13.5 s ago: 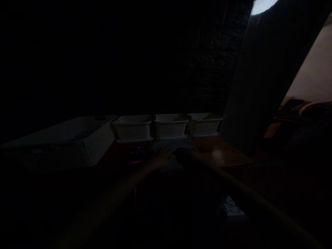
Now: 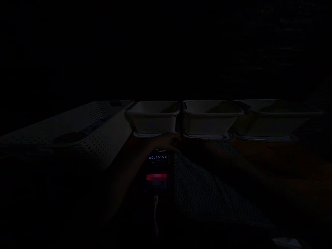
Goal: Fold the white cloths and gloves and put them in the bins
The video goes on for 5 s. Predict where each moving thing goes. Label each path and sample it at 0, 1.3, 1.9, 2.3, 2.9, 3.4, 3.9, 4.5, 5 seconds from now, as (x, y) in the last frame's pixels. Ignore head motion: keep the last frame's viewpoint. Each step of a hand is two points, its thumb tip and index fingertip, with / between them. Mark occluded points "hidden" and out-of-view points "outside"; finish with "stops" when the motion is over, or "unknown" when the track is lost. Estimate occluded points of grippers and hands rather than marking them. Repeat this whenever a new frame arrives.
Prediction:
right hand: (191, 154)/(182, 148) (197, 208)/(186, 200) (193, 208)/(184, 204) (201, 230)/(187, 221) (186, 172)/(178, 149) (186, 177)/(179, 151) (185, 177)/(179, 151) (188, 170)/(181, 147) unknown

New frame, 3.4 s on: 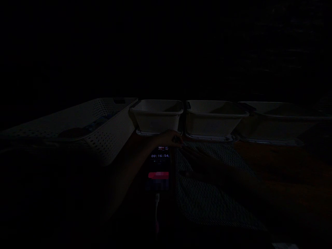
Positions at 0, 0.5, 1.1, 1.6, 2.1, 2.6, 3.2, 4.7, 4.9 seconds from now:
grey textured cloth: (218, 187) (218, 187) (217, 187) (218, 187) (218, 187) (217, 186) (217, 186) (213, 182) (212, 181)
left hand: (182, 148)/(183, 144) (182, 148)/(183, 144) (180, 148)/(183, 144) (182, 148)/(183, 144) (182, 149)/(183, 144) (181, 148)/(183, 144) (182, 149)/(184, 144) (183, 154)/(191, 144) (182, 155)/(190, 144)
right hand: (188, 176)/(182, 150) (187, 177)/(182, 150) (190, 169)/(183, 146) unknown

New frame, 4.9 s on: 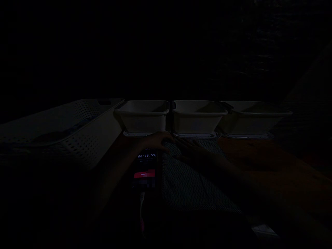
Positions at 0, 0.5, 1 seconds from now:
right hand: (178, 158)/(175, 141) (184, 158)/(178, 142) (195, 152)/(189, 140)

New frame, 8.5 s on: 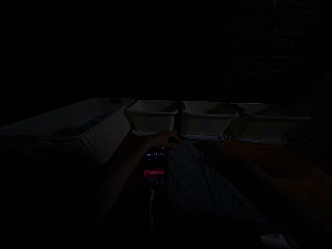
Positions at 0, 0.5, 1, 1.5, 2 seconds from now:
right hand: (202, 159)/(197, 144) (202, 161)/(197, 144) (201, 158)/(193, 142) (199, 163)/(192, 148) (200, 168)/(192, 148)

